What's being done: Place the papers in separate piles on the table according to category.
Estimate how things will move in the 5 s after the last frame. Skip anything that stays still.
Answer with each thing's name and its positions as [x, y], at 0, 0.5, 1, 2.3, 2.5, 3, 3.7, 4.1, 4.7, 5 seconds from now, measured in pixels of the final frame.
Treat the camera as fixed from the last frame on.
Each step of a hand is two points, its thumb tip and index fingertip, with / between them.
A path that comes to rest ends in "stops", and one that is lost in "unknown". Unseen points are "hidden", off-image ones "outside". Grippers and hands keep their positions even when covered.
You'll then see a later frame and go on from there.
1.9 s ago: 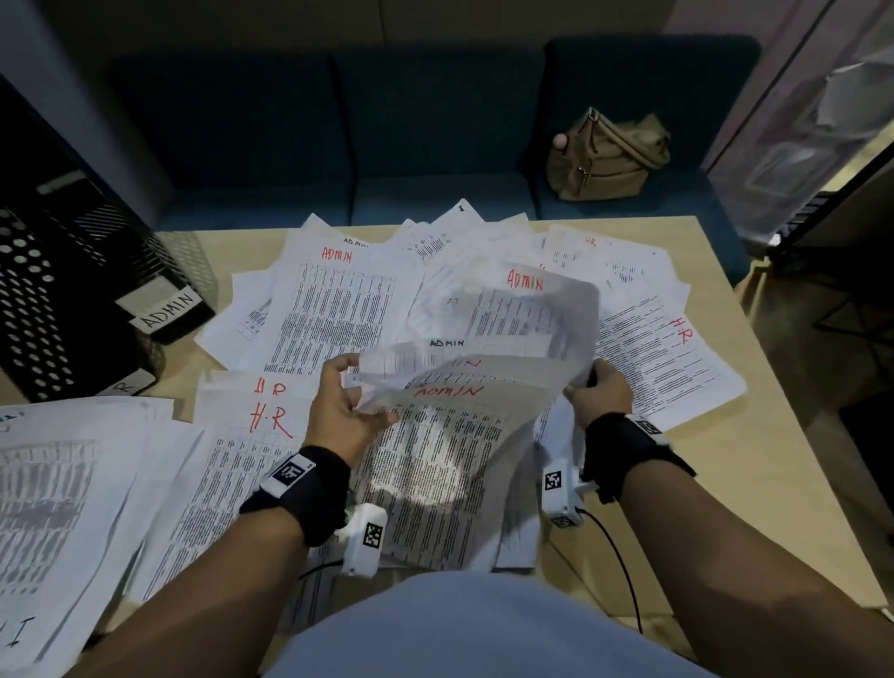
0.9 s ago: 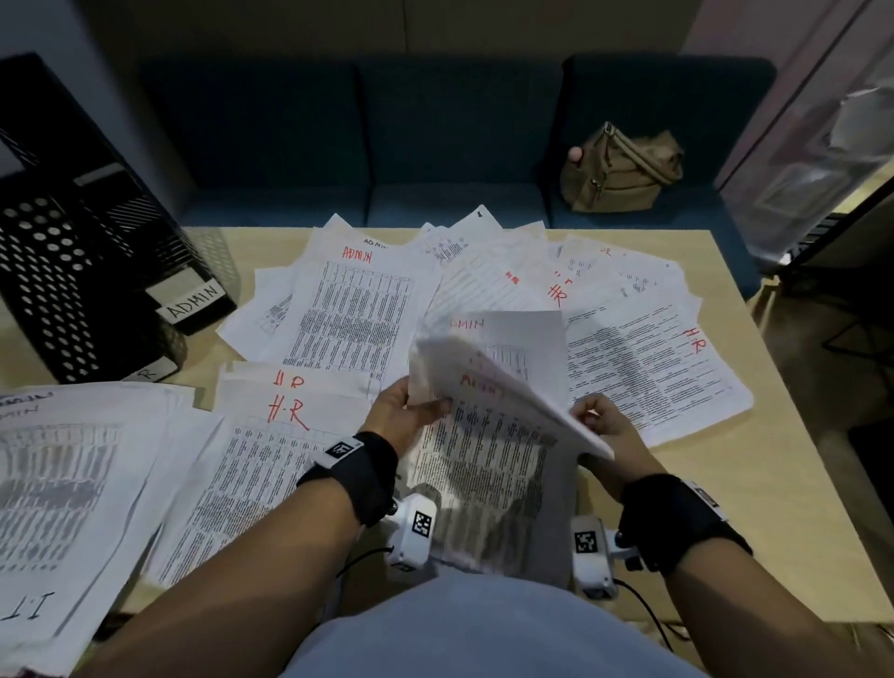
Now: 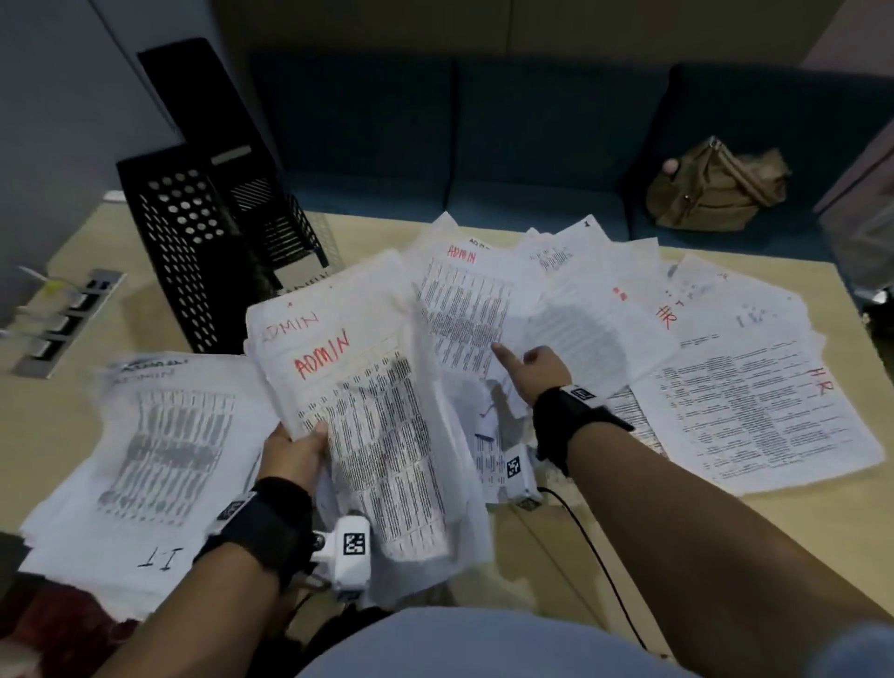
bunch of papers marked ADMIN: [370, 426] [406, 445] [416, 443] [426, 457] [427, 458] [420, 467] [436, 460] [465, 424] [325, 353] [239, 453]
printed sheets with red ADMIN heading: [464, 308] [519, 321] [608, 375] [528, 410] [530, 409] [512, 414] [560, 355] [463, 415] [306, 360] [219, 454]
left hand: [328, 424]/[327, 419] [337, 430]/[335, 432] [364, 419]/[354, 414] [382, 429]/[377, 423] [382, 430]/[379, 426] [380, 428]/[375, 423] [385, 428]/[380, 423] [375, 399]/[375, 405] [223, 383]/[216, 362] [125, 458]/[122, 459]
right hand: [491, 338]/[520, 364] [570, 361]/[581, 360] [665, 439]/[676, 432] [607, 438]/[645, 429] [608, 436]/[640, 414] [599, 411]/[592, 417] [662, 392]/[668, 381] [543, 438]/[547, 455] [460, 429]/[476, 429] [417, 461]/[464, 448]

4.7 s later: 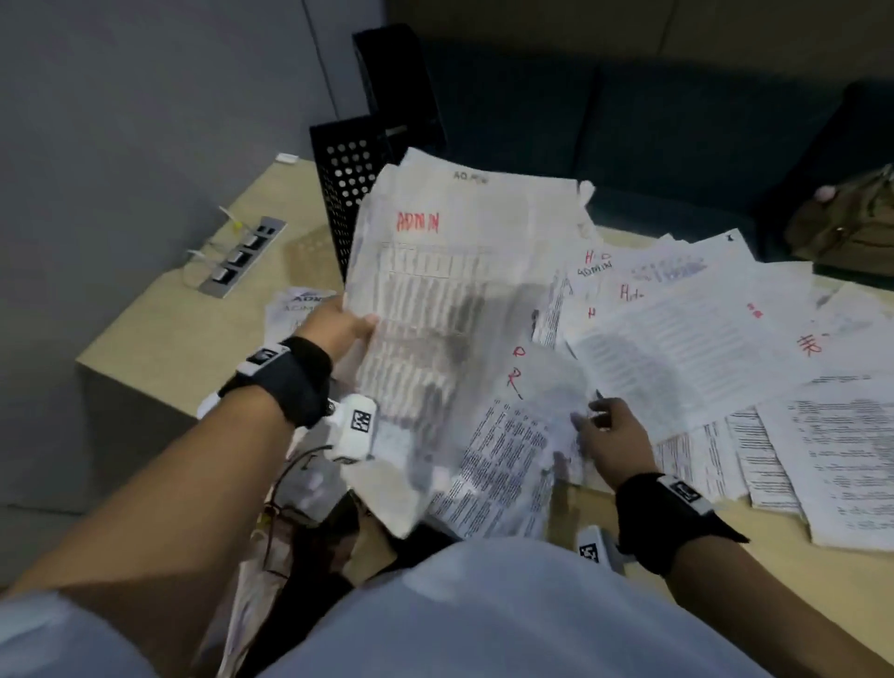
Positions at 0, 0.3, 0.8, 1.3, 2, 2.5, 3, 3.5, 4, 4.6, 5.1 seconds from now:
bunch of papers marked ADMIN: [440, 322] [341, 394] [349, 387] [321, 382] stops
printed sheets with red ADMIN heading: [433, 322] [334, 389] [343, 380] [320, 382] stops
bunch of papers marked HR: [691, 350] [691, 350] [691, 350] [691, 350] [675, 395] [621, 447] [654, 489] [649, 473] [658, 470] [622, 448] [630, 462]
printed sheet with red HR heading: [845, 461] [845, 461] [845, 461] [845, 461] [845, 461] outside [730, 414] [640, 448] [643, 458] [588, 422] hidden
printed sheet with red HR heading: hidden hidden hidden hidden hidden hidden outside outside outside outside [816, 441]
left hand: [383, 321]/[378, 303] [282, 372]/[278, 372] [296, 356]/[298, 352] [428, 346]/[430, 321] [599, 349]/[590, 366] [606, 421]/[580, 362] [658, 385]/[658, 411] [612, 433]/[613, 425] [629, 420]/[620, 420] [642, 371]/[618, 368] [598, 438]/[592, 416]
right hand: [574, 409]/[587, 414] [524, 432]/[571, 430] [525, 439]/[573, 405] [584, 416]/[620, 380] [772, 494]/[729, 459] [829, 483]/[847, 475] [769, 505]/[761, 494] [886, 461]/outside outside [791, 452]/[792, 463] [755, 400]/[762, 401]

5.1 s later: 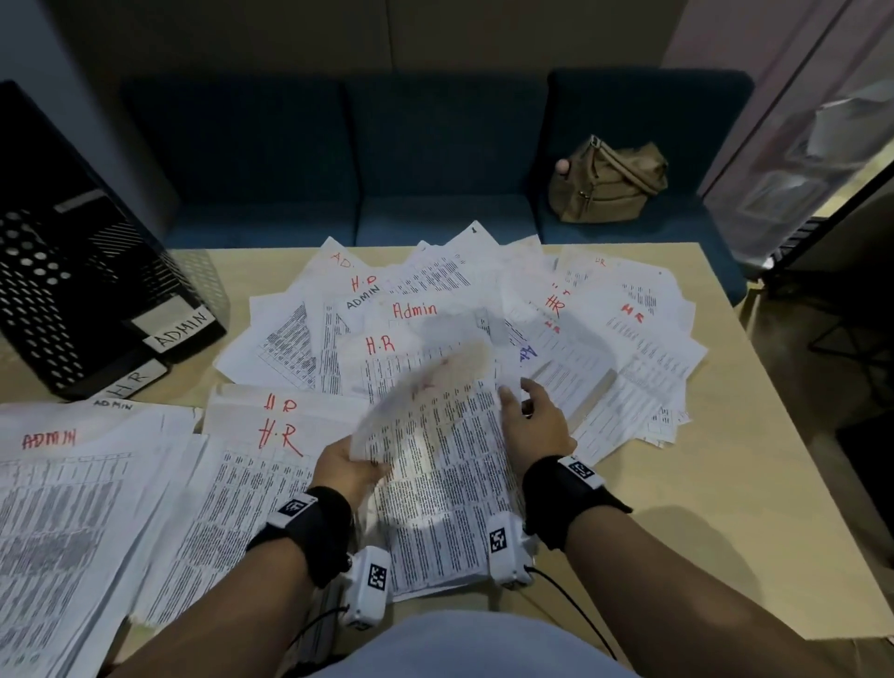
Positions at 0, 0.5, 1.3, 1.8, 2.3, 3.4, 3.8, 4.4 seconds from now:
bunch of papers marked HR: [440, 475] [403, 462] [411, 473] [417, 481] [450, 480] [225, 514] [163, 529] [163, 529]
printed sheet with red HR heading: [440, 468] [404, 453] hidden hidden hidden hidden hidden hidden
printed sheet with red H.R heading: [398, 361] [398, 361] [433, 392] [430, 409] hidden hidden hidden hidden
bunch of papers marked Admin: [426, 319] [426, 319] [426, 319] [426, 319] [426, 319] [484, 440] [498, 489] [517, 470]
left hand: [387, 473]/[380, 451] [339, 473]/[337, 462] unknown
right hand: [503, 385]/[518, 379] [485, 407]/[501, 395] [472, 441]/[502, 429] [519, 452]/[512, 445] [543, 437]/[535, 430] [588, 429]/[590, 418] [561, 467]/[575, 454] [590, 440]/[592, 440]

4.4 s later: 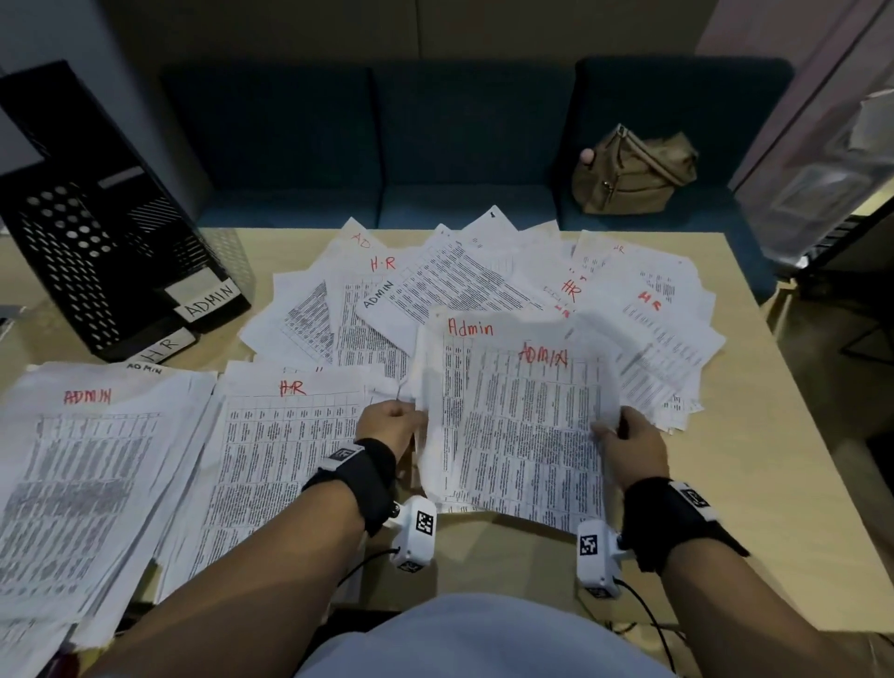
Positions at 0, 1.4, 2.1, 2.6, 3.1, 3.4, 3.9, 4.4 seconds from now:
bunch of papers marked Admin: [514, 419] [371, 378] [329, 383] [330, 389] [370, 423] [395, 418] [375, 415] [136, 448]
sheet marked ADMIN in black and blue: [444, 284] [444, 284] [443, 311] [433, 323] [403, 357] [403, 409] [367, 426] [124, 457]
left hand: [428, 417]/[421, 426] [339, 408]/[333, 401] [297, 415]/[277, 410] [296, 413]/[278, 405] [342, 404]/[349, 401] [389, 405]/[363, 404] [319, 424]/[320, 418] [21, 468]/[27, 465]
right hand: [598, 422]/[600, 422] [496, 390]/[518, 352] [474, 398]/[497, 360] [486, 405]/[492, 399] [460, 416]/[441, 416] [418, 484]/[408, 487] [407, 426]/[444, 381] [297, 471]/[300, 444]

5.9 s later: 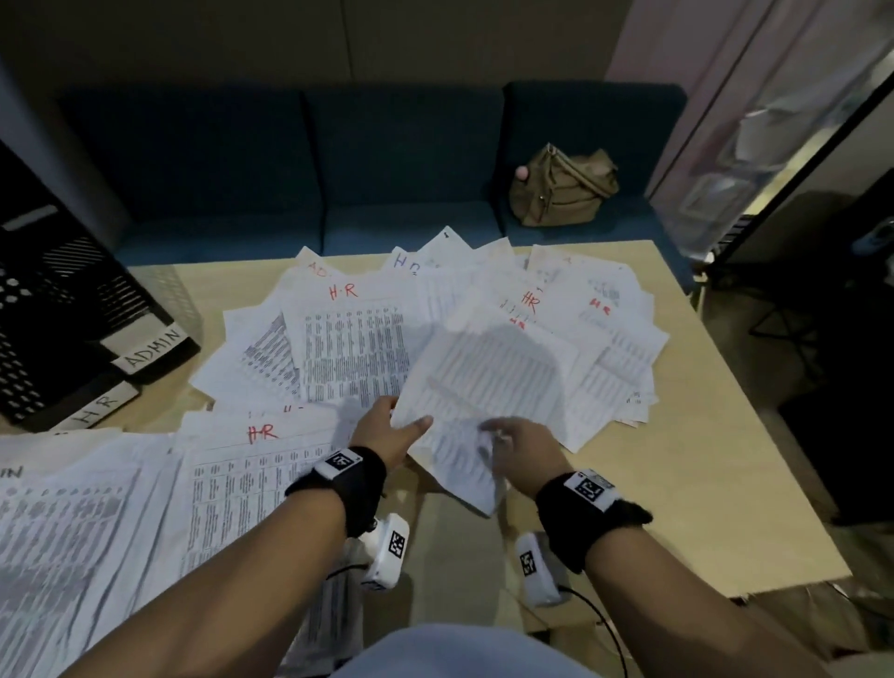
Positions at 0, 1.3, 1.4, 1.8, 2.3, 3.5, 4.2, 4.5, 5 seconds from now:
bunch of faintly printed HR papers: [486, 391] [567, 465] [572, 475] [553, 469] [517, 455] [485, 485] [523, 450] stops
table sheet with bold red HR heading: [608, 356] [597, 354] [589, 347] [572, 343] [540, 344] [533, 351] [475, 454] stops
printed table sheet with faint heading: hidden hidden hidden hidden [645, 309] [645, 309] [645, 309] [624, 310] [621, 312]
left hand: [430, 415]/[410, 406] [438, 423]/[429, 420] [442, 453]/[433, 427] [418, 413]/[415, 419] [387, 435]/[382, 420] [386, 414]/[369, 422] [414, 454]/[400, 439] [412, 451]/[391, 434] [412, 450]/[385, 434]
right hand: [489, 437]/[479, 426] [571, 394]/[607, 401] [567, 398]/[592, 402] [542, 397]/[590, 382] [586, 401]/[585, 385] [600, 366]/[600, 360] [547, 387]/[572, 345] [612, 351]/[608, 345] [593, 368]/[579, 352]

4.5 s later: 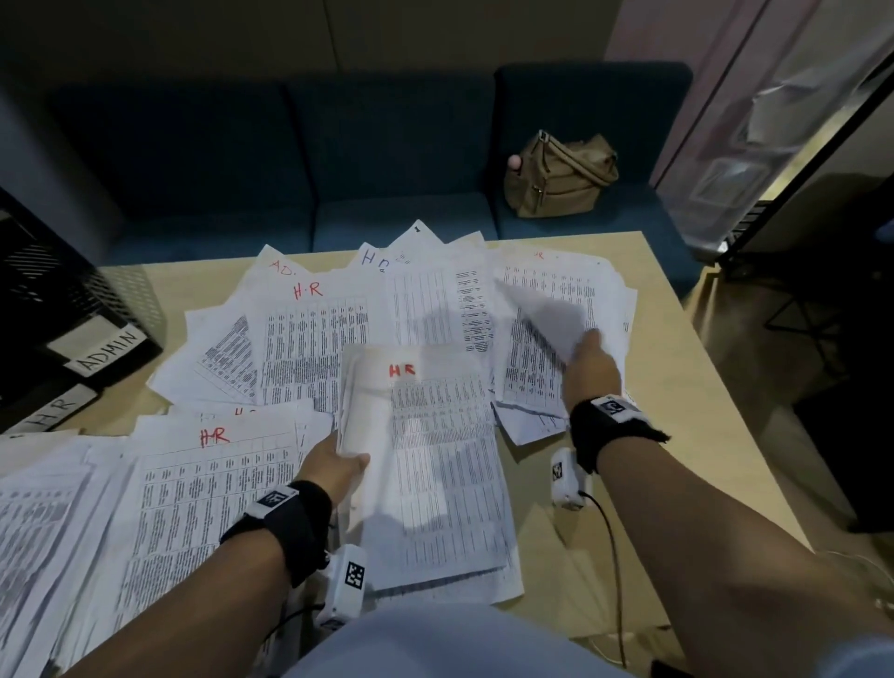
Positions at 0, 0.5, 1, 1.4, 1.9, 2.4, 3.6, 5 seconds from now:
bunch of faintly printed HR papers: [426, 472] [427, 471] [429, 470] [429, 470] [430, 470] [433, 472] [414, 450] [261, 478]
printed table sheet with faint heading: [556, 315] [559, 316] [568, 306] [588, 276] [604, 298] [597, 327] [556, 350] [556, 350]
printed sheet with small red HR heading: hidden hidden [521, 338] [521, 338] [521, 338] [521, 338] [279, 427] [53, 454]
printed sheet with red H-R heading: [310, 343] [310, 343] [310, 343] [310, 343] [310, 343] [310, 343] [310, 343] [413, 359]
left hand: [366, 458]/[349, 438] [368, 456]/[345, 438] [365, 457]/[353, 441] [367, 454]/[346, 437] [368, 454]/[343, 435] [366, 456]/[337, 433] [367, 434]/[360, 414] [178, 467]/[178, 466]
right hand: [581, 353]/[579, 346] [560, 371]/[548, 354] [590, 351]/[587, 357] [586, 353]/[568, 314] [512, 389]/[602, 340] [504, 393]/[541, 364] [375, 509]/[393, 505] [444, 399]/[478, 398]

